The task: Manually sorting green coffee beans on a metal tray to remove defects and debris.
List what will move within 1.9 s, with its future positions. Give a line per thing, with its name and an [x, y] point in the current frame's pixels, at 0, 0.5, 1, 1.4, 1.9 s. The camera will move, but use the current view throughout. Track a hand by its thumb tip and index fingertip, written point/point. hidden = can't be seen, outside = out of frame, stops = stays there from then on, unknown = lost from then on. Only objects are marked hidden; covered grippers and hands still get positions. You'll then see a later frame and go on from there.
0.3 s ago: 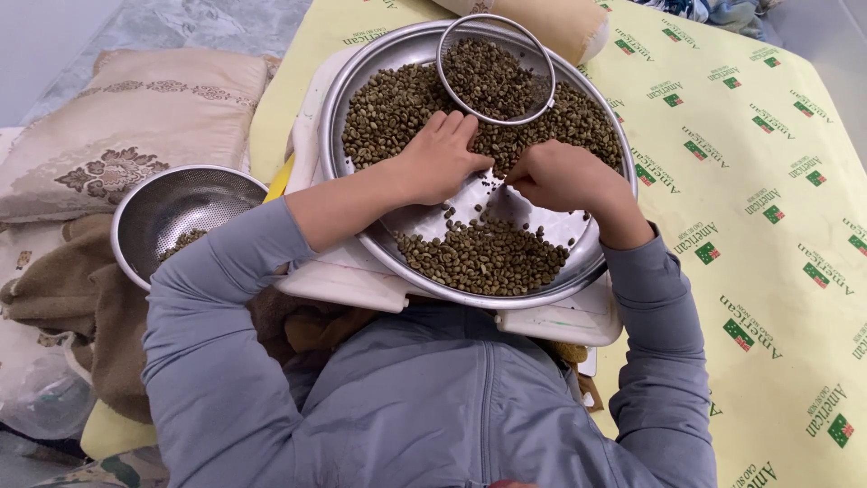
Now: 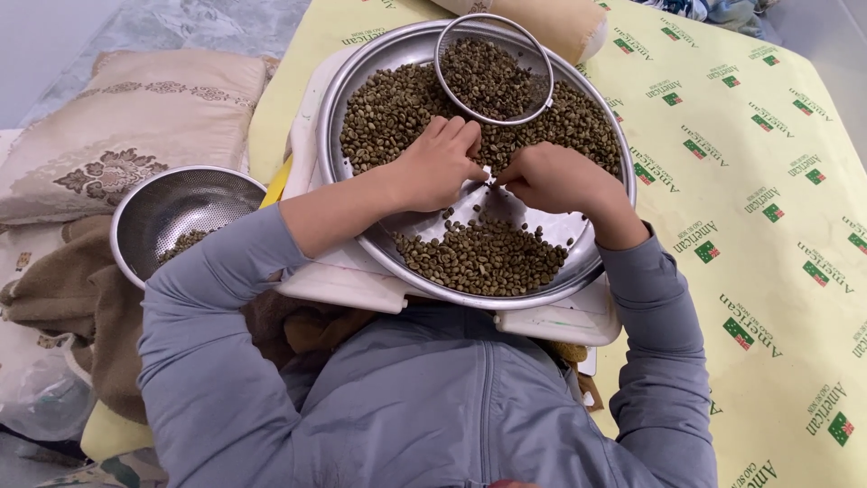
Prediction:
left hand: [477, 166]/[478, 178] [480, 165]/[461, 170] [486, 186]/[473, 181] [476, 186]/[465, 193] [477, 176]/[470, 177]
right hand: [515, 190]/[504, 191] [501, 183]/[490, 180] [502, 193]/[503, 188] [491, 187]/[500, 186] [509, 132]/[513, 130]

